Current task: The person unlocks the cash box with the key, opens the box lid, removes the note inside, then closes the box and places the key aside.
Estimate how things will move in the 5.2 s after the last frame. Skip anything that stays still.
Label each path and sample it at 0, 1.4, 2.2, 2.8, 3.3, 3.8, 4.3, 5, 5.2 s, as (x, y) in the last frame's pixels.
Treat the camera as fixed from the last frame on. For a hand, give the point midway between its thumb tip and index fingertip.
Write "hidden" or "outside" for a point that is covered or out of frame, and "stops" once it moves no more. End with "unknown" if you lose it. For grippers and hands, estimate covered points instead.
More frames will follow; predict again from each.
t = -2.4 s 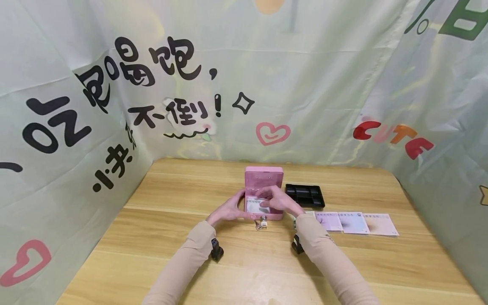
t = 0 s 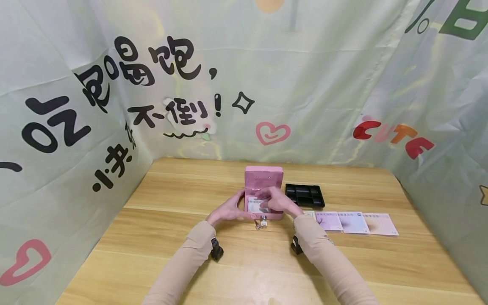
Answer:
pale green folded banknote: (258, 206) (257, 200) (265, 195) (283, 214) (297, 227) (305, 235) (309, 242) stops
right hand: (262, 203) (265, 195) (275, 190) (292, 208) (305, 219) (313, 227) (318, 234) stops

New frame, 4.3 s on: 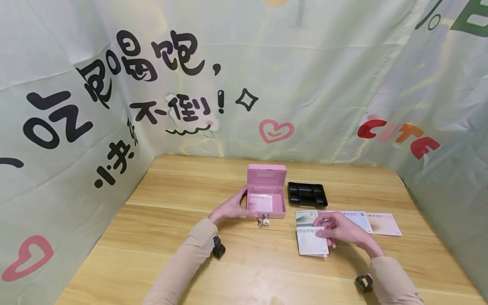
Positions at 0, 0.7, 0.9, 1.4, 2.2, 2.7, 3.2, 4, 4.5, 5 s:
right hand: (321, 234) (319, 237) (318, 236) (319, 237) (324, 234) (313, 220) (292, 204) (269, 200) stops

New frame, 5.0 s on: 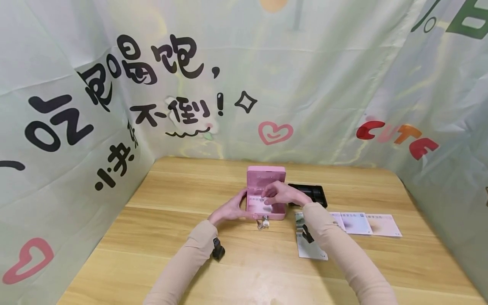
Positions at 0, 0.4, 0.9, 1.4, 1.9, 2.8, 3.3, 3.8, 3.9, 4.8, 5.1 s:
pink folded banknote: (260, 205) (260, 203) (260, 203) (262, 201) (261, 196) (271, 194) (293, 202) (313, 210) (317, 213) (343, 232) (346, 238)
right hand: (267, 202) (268, 200) (270, 198) (271, 194) (273, 188) (285, 187) (307, 195) (327, 203) (330, 205) (355, 221) (355, 227)

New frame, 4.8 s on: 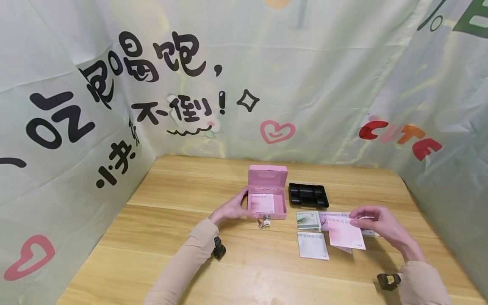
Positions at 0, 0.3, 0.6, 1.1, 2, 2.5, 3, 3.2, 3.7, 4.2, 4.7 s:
pink folded banknote: (345, 233) (348, 239) (348, 243) (347, 247) (344, 250) (344, 249) (352, 251) stops
right hand: (357, 222) (357, 227) (356, 231) (355, 234) (352, 237) (353, 236) (355, 225) (351, 219) (334, 205) (306, 198) (285, 195)

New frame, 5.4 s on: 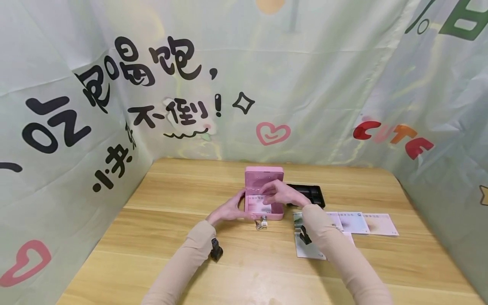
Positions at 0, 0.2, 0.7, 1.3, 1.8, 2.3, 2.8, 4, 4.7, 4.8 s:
pink folded banknote: (259, 204) (259, 204) (259, 204) (259, 205) (261, 206) (261, 206) (261, 204) (274, 194) (311, 210) (315, 212)
right hand: (265, 200) (264, 202) (264, 203) (264, 204) (264, 204) (264, 201) (263, 199) (284, 188) (320, 202) (323, 203)

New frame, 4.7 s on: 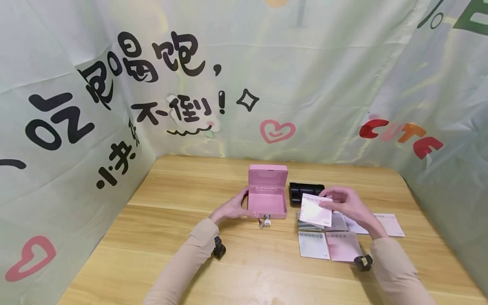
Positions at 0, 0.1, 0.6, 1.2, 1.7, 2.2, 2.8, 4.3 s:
pink folded banknote: (316, 210) (319, 212) (345, 220) (374, 237) (382, 249) (379, 251) (379, 251) (376, 254)
right hand: (325, 202) (328, 203) (353, 211) (380, 226) (386, 236) (384, 240) (385, 238) (337, 194)

